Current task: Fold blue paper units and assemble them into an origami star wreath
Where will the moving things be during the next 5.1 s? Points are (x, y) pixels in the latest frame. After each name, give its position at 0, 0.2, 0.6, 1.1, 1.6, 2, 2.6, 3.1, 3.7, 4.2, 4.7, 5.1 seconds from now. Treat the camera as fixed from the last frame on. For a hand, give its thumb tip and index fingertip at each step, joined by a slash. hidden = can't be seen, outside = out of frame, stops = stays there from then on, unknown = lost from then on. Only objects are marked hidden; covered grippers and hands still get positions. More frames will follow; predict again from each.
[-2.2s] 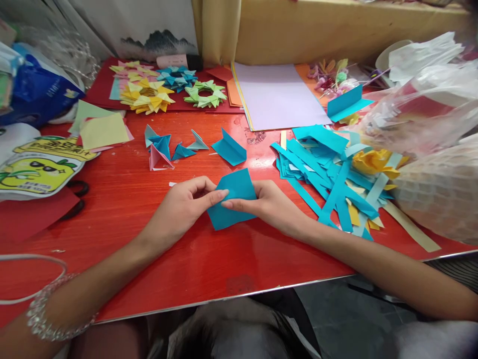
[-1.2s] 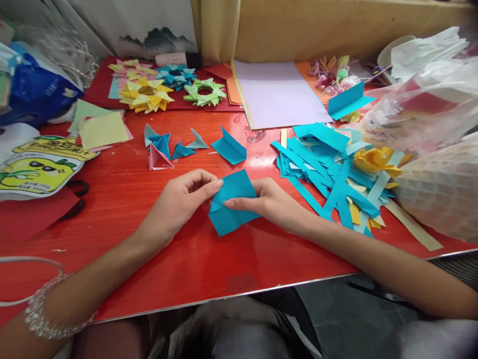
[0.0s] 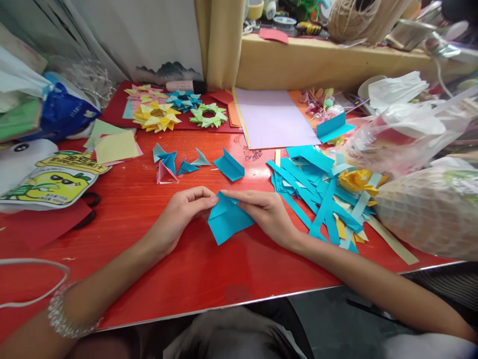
blue origami paper: (229, 218) (222, 216) (220, 217) (221, 220) (222, 223) (220, 226) (222, 223) (226, 227) (227, 210) (233, 198) (228, 207) (230, 212)
left hand: (222, 197)/(216, 206) (222, 194)/(219, 198) (225, 197)/(220, 203) (226, 200)/(221, 207) (226, 198)/(222, 210) (225, 199)/(219, 212) (225, 202)/(219, 215) (226, 204)/(220, 214) (216, 191)/(211, 200) (226, 201)/(220, 202) (224, 198)/(222, 204) (227, 202)/(226, 208)
right hand: (236, 202)/(219, 191) (230, 208)/(218, 191) (229, 201)/(224, 191) (227, 208)/(219, 206) (226, 213)/(225, 213) (224, 216)/(224, 218) (226, 205)/(228, 217) (228, 209)/(228, 218) (234, 192)/(237, 201) (231, 196)/(234, 193) (236, 201)/(222, 190) (232, 200)/(226, 192)

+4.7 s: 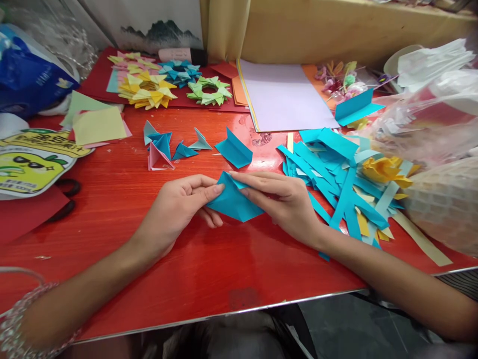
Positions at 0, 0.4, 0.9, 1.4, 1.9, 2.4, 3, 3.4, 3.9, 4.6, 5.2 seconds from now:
blue origami paper: (234, 199) (237, 205) (236, 208) (235, 223) (233, 167) (239, 186) (237, 196) (237, 203) (235, 202) (230, 207) (238, 190)
left hand: (229, 188)/(226, 195) (232, 192)/(231, 200) (231, 195)/(230, 203) (232, 196)/(227, 208) (215, 175)/(211, 179) (234, 198)/(226, 202) (224, 186)/(223, 177) (220, 188)/(227, 186) (228, 192)/(228, 176) (226, 183)/(223, 191) (236, 198)/(234, 190)
right hand: (243, 191)/(226, 178) (239, 191)/(231, 180) (236, 198)/(226, 189) (232, 209)/(224, 187) (243, 178)/(242, 186) (233, 196)/(234, 203) (244, 183)/(236, 179) (245, 181)/(238, 182) (241, 188)/(234, 190) (236, 191)/(238, 203) (251, 178)/(251, 184)

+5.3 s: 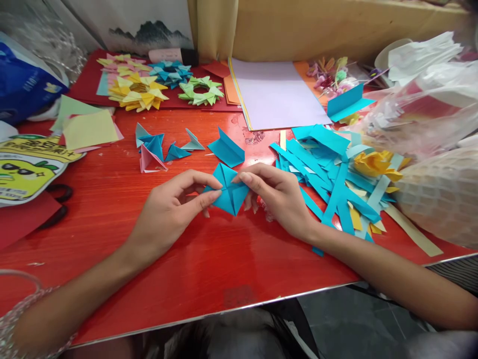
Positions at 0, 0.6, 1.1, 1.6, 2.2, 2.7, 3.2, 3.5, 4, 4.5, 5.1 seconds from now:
blue origami paper: (229, 189) (225, 189) (215, 186) (212, 179) (218, 181) (220, 195) (222, 196) (224, 188) (222, 184) (225, 187) (223, 190)
left hand: (221, 193)/(220, 189) (216, 189)/(219, 181) (204, 178)/(207, 169) (204, 176)/(199, 158) (213, 187)/(211, 179) (219, 190)/(221, 187) (223, 194)/(219, 191) (220, 190)/(220, 178) (213, 188)/(216, 184) (219, 192)/(221, 187) (222, 192)/(220, 203)
right hand: (239, 178)/(235, 185) (235, 183)/(232, 181) (237, 190)/(223, 185) (234, 178)/(224, 186) (225, 195)/(227, 201) (226, 193)/(230, 196) (227, 193)/(230, 197) (233, 187)/(230, 178) (234, 184)/(229, 182) (228, 192)/(235, 188) (227, 187)/(230, 202)

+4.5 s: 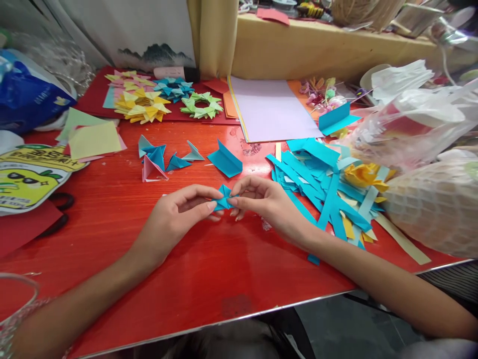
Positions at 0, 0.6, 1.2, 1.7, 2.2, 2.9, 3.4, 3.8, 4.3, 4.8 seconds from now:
blue origami paper: (224, 197) (223, 199) (223, 195) (221, 198) (220, 212) (224, 209) (215, 202) (220, 205) (221, 194) (222, 194)
left hand: (218, 201)/(221, 197) (221, 202)/(220, 212) (224, 206)/(217, 217) (225, 205)/(219, 207) (226, 206)/(219, 218) (222, 215)/(236, 198) (215, 201)/(218, 198) (217, 201)/(218, 205) (197, 183)/(207, 184) (211, 193)/(212, 200)
right hand: (227, 202)/(233, 198) (226, 198)/(228, 211) (224, 202)/(228, 193) (223, 207)/(224, 205) (217, 222)/(228, 233) (225, 210)/(220, 220) (217, 220)/(217, 220) (219, 220)/(226, 236) (223, 207)/(228, 223) (221, 208)/(230, 226)

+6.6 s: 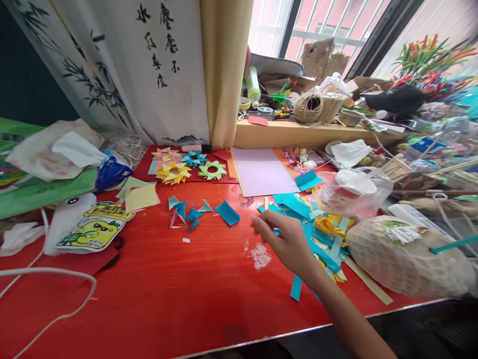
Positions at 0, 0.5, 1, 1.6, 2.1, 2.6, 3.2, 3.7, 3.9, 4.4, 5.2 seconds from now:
blue origami paper: (227, 212) (221, 222) (227, 242) (224, 255) (223, 263) (223, 267) (226, 270) (227, 270) (227, 271) (225, 260) (225, 266)
right hand: (250, 219)/(253, 230) (236, 222)/(235, 225) (230, 244)/(232, 236) (229, 243)/(221, 246) (227, 244)/(224, 249) (228, 245)/(226, 256) (225, 247)/(225, 258) (225, 249)/(224, 258) (225, 250)/(223, 257) (222, 257)/(223, 254) (220, 264)/(221, 269)

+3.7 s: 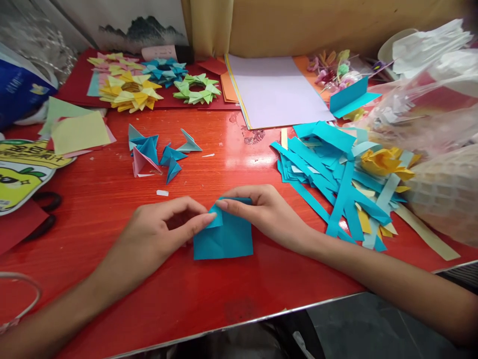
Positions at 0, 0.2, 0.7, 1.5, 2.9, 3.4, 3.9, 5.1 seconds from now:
blue origami paper: (223, 231) (223, 233) (219, 218) (219, 227) (220, 229) (219, 233) (219, 217) (210, 237)
left hand: (215, 215)/(209, 221) (215, 217)/(208, 231) (213, 212)/(212, 220) (211, 210)/(202, 225) (213, 214)/(203, 225) (213, 213)/(203, 224) (211, 210)/(206, 217) (207, 211)/(206, 220)
right hand: (217, 202)/(217, 215) (217, 204)/(216, 214) (213, 215)/(215, 209) (210, 225)/(214, 230) (208, 229)/(213, 231) (206, 231)/(213, 232) (215, 205)/(219, 215) (216, 209)/(202, 202)

